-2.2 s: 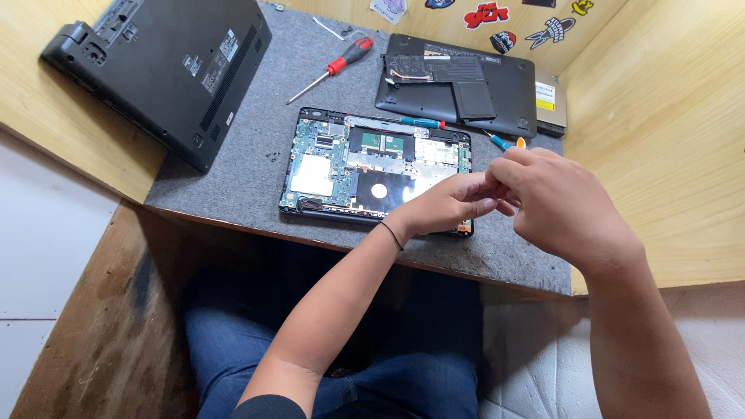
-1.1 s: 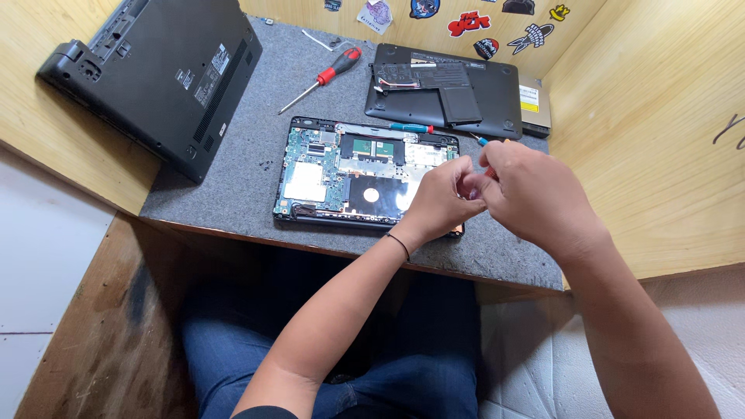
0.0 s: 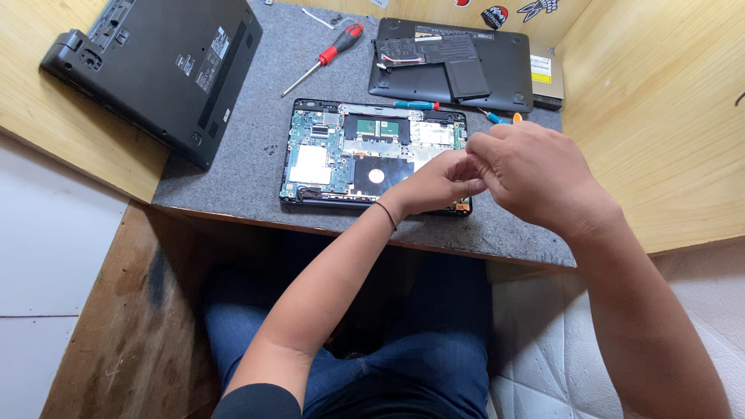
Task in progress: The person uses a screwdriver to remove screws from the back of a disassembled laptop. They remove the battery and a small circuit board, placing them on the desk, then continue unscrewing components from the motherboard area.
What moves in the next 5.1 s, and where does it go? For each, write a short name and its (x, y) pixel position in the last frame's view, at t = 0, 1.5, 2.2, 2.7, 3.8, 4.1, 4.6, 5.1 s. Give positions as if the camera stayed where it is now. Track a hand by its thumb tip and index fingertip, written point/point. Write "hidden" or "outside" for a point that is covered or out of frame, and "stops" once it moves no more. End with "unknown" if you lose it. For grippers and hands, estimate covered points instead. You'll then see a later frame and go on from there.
red screwdriver with clear neck and red shaft: (480, 170) (484, 158) (495, 159) (537, 157) (559, 139) (534, 129) (524, 126) (521, 126)
left hand: (489, 185)/(490, 183) (498, 182)/(486, 160) (483, 180)/(482, 158) (459, 183)/(463, 170) (310, 95)/(318, 93) (452, 195)/(456, 199) (453, 202)/(450, 203) (450, 203)/(450, 203)
right hand: (475, 156)/(484, 164) (488, 166)/(496, 156) (514, 147)/(499, 147) (564, 150)/(564, 139) (567, 125)/(605, 112) (533, 115)/(563, 90) (520, 116)/(542, 94) (522, 113)/(540, 92)

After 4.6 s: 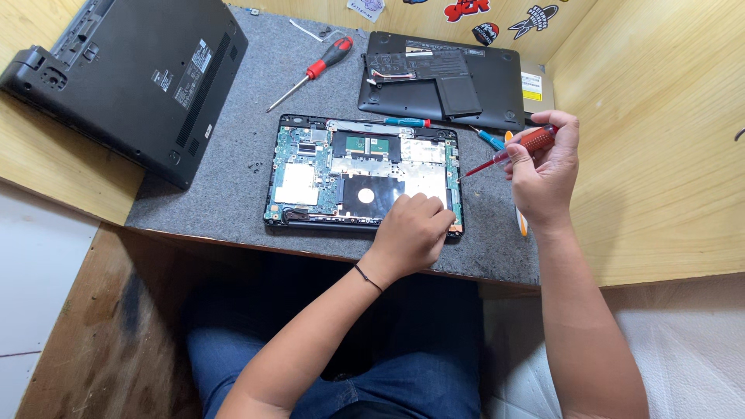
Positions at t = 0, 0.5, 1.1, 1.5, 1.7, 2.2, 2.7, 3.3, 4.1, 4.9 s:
red screwdriver with clear neck and red shaft: (516, 149) (513, 149) (514, 148) (497, 148) (495, 145) (490, 151) (495, 156) (480, 146) (487, 149) (489, 142)
left hand: (443, 224)/(441, 226) (440, 225)/(440, 226) (438, 224)/(440, 226) (467, 168)/(480, 147) (486, 148)/(513, 145) (489, 152)/(497, 150) (497, 151)/(507, 149) (497, 155)/(492, 139) (490, 150)/(505, 142) (493, 162)/(493, 145)
right hand: (512, 139)/(534, 118) (514, 136)/(532, 116) (513, 136)/(530, 119) (505, 114)/(512, 147) (507, 113)/(524, 127) (514, 143)/(497, 145) (509, 149)/(502, 150) (481, 130)/(483, 130) (488, 140)/(483, 131) (483, 143)/(480, 125)

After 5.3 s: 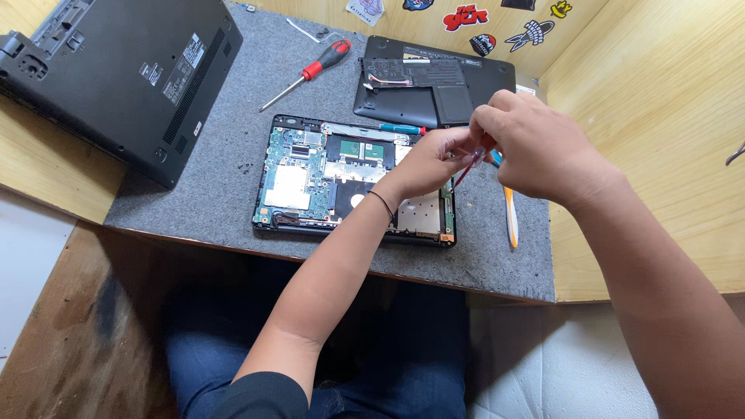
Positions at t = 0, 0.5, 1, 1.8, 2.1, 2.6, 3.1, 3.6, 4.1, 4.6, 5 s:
red screwdriver with clear neck and red shaft: (480, 154) (498, 131) (497, 114) (487, 119) (474, 121) (470, 110) (475, 113) (470, 110) (473, 100) (473, 113) (470, 116)
left hand: (483, 159)/(496, 152) (441, 151)/(466, 143) (374, 125)/(371, 130) (250, 97)/(250, 103) (403, 91)/(414, 97) (473, 122)/(480, 116) (472, 124)/(484, 107) (476, 133)/(472, 117) (475, 112)/(487, 106) (478, 132)/(475, 120) (475, 138)/(477, 121)
right hand: (496, 151)/(477, 137) (507, 119)/(509, 118) (509, 103)/(505, 108) (497, 106)/(497, 112) (474, 86)/(497, 106) (475, 108)/(466, 101) (485, 108)/(477, 98) (466, 90)/(488, 97) (477, 106)/(480, 99) (477, 92)/(489, 112) (501, 123)/(477, 109)

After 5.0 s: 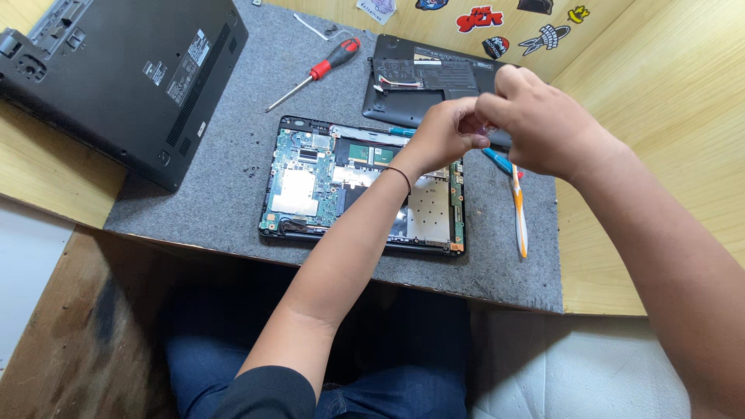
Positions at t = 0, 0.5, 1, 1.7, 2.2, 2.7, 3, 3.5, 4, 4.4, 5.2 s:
red screwdriver with clear neck and red shaft: (483, 123) (483, 122) (488, 119) (491, 112) (517, 129) (513, 134) (516, 130) (523, 111) (493, 123) (495, 124) (464, 123)
narrow green circuit board: (456, 206) (456, 206) (456, 206) (456, 206) (456, 206) (456, 206) (456, 206) (456, 206) (456, 206) (456, 206) (467, 189)
left hand: (487, 146)/(490, 129) (482, 139)/(484, 131) (484, 131)/(494, 122) (482, 131)/(482, 101) (443, 148)/(452, 151) (437, 140)/(445, 148) (441, 141)/(454, 144) (434, 106)/(438, 108) (253, 127)/(251, 127) (312, 131)/(311, 128) (475, 206)/(459, 183)
right hand: (515, 132)/(492, 117) (500, 133)/(480, 115) (505, 120)/(483, 117) (531, 112)/(501, 107) (560, 129)/(533, 115) (545, 137)/(525, 121) (547, 135)/(532, 117) (569, 106)/(566, 107) (539, 108)/(528, 119) (541, 114)/(532, 123) (504, 125)/(491, 127)

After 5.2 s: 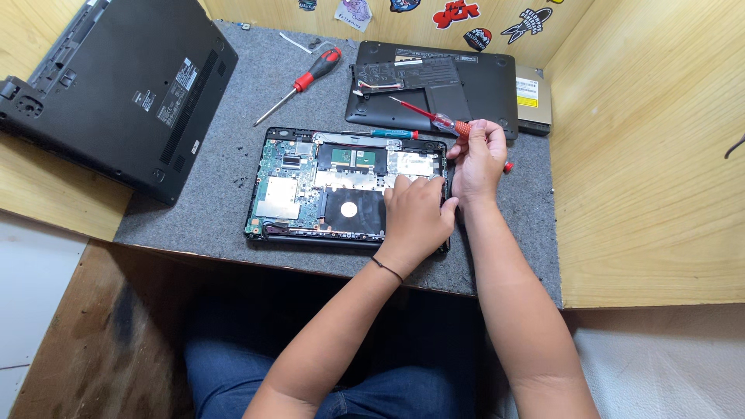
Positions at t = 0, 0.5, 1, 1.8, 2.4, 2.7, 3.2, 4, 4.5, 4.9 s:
red screwdriver with clear neck and red shaft: (443, 121) (456, 118) (456, 112) (461, 136) (458, 147) (463, 153) stops
narrow green circuit board: (446, 186) (409, 159) (276, 83) (246, 86) stops
left hand: (456, 203)/(441, 181) (409, 179)/(417, 151) (269, 82)/(267, 66) (265, 205)/(265, 190) (257, 249)/(264, 240) (266, 203)/(276, 197) (274, 179)/(282, 186) (275, 174)/(291, 177) (271, 177)/(287, 180) (269, 178)/(285, 174)
right hand: (484, 119)/(473, 122) (496, 116)/(482, 121) (497, 106)/(483, 114) (473, 114)/(485, 103) (466, 129)/(479, 111) (471, 137)/(485, 114) (467, 139)/(477, 119) stops

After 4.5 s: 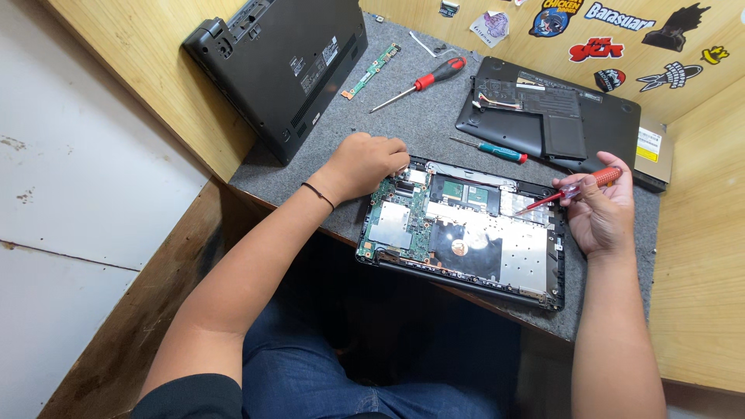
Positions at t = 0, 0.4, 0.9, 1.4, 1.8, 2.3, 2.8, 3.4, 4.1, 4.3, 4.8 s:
red screwdriver with clear neck and red shaft: (570, 191) (570, 189) (574, 187) (585, 185) (589, 187) (450, 177) (472, 230) (470, 236) (477, 215) stops
opened laptop with exposed motherboard: (461, 229) (461, 229) (461, 229) (461, 229) (461, 229) (461, 229) (461, 229) (438, 227) (463, 211) (466, 211) (459, 212)
left hand: (377, 161)/(392, 168) (374, 161)/(393, 161) (381, 161)/(387, 160) (389, 166)/(391, 156) (391, 167)/(390, 166) (388, 164)/(389, 160) (386, 169)/(378, 166) (402, 293)/(400, 250) (428, 253)/(425, 229) (430, 254)/(426, 228) (478, 215)/(482, 216)
right hand: (583, 177)/(601, 159) (583, 177)/(599, 158) (585, 175)/(600, 155) (599, 166)/(612, 152) (607, 166)/(632, 158) (446, 167)/(483, 132) (472, 225)/(509, 184) (468, 232)/(499, 197) (483, 191)/(503, 210) (482, 194)/(493, 200) (487, 209)/(482, 202)

